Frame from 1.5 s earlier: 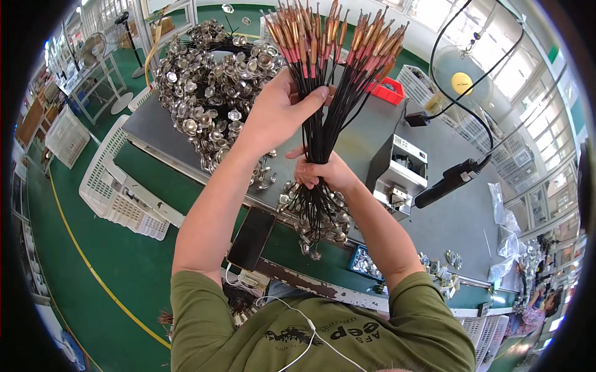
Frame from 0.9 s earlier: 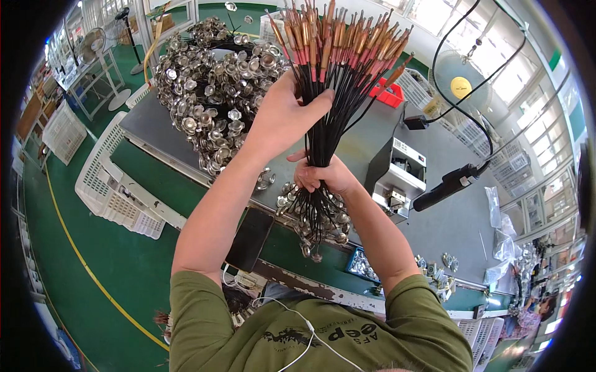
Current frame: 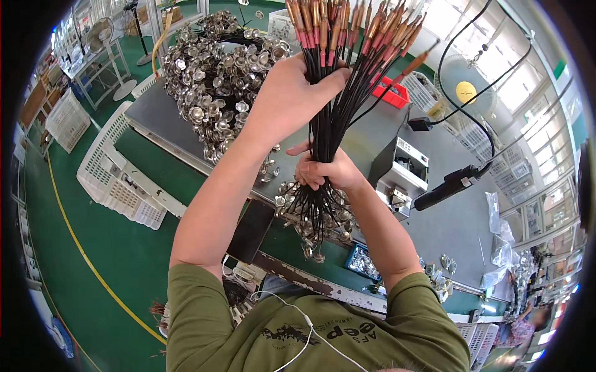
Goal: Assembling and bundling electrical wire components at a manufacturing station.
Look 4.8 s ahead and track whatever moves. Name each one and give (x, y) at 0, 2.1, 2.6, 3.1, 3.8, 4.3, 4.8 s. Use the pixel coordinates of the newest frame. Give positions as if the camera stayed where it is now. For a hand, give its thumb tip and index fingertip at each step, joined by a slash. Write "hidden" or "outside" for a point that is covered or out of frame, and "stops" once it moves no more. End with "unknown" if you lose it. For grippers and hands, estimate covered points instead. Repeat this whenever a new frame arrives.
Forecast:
bundle of black wires with copper tips and metal caps: (326, 144) (358, 164) (403, 134) (384, 139) (382, 140) (352, 156) (345, 159)
single black wire with copper tip and metal cap: hidden hidden (293, 170) (277, 189) (181, 236) (225, 127) (219, 128)
right hand: (305, 170)/(286, 154) (343, 161)/(315, 131) (424, 99)/(436, 91) (402, 94)/(402, 76) (373, 117)/(375, 108) (318, 166)/(321, 153) (316, 177)/(316, 163)

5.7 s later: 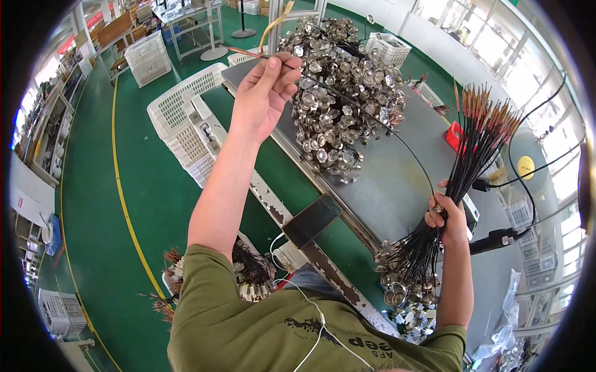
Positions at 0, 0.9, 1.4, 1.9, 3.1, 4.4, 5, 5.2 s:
bundle of black wires with copper tips and metal caps: (452, 200) (439, 164) (423, 166) (425, 163) (414, 163) (421, 192) stops
single black wire with copper tip and metal cap: (361, 107) (390, 148) (401, 166) (425, 129) hidden hidden hidden hidden
left hand: (267, 60)/(285, 56) (361, 82)/(364, 80) (431, 139)/(426, 139) (432, 125)/(428, 105) (455, 135)/(440, 138) (449, 158)/(449, 132) (452, 136)/(443, 126) (451, 135)/(447, 124)
right hand: (439, 193)/(441, 183) (432, 150)/(435, 142) (410, 155)/(407, 152) (404, 160)/(403, 159) (377, 193)/(378, 183) (387, 207)/(380, 188) (393, 204)/(386, 182) (397, 206)/(387, 177)

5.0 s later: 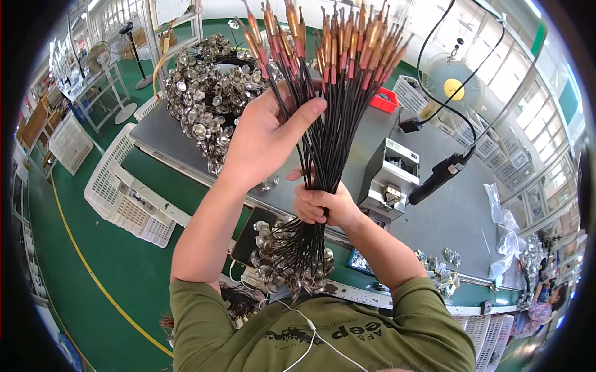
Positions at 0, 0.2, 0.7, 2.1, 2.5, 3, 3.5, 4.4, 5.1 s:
bundle of black wires with copper tips and metal caps: (324, 172) (324, 171) (324, 171) (325, 172) (322, 174) (348, 159) (356, 157) (360, 136) (379, 107)
single black wire with copper tip and metal cap: hidden hidden hidden hidden hidden hidden hidden (325, 149) (188, 223)
left hand: (320, 103)/(313, 96) (318, 102)/(316, 92) (309, 99)/(315, 94) (348, 125)/(333, 100) (329, 111)/(324, 97) (302, 183)/(301, 161) (261, 166)/(286, 160) (282, 190)/(280, 187) (173, 239)/(181, 239)
right hand: (301, 194)/(287, 176) (305, 195)/(286, 171) (307, 191)/(286, 166) (316, 197)/(284, 173) (300, 194)/(282, 175) (339, 107)/(335, 106) (358, 121)/(355, 135) (352, 102)/(356, 113) (374, 77)/(374, 97)

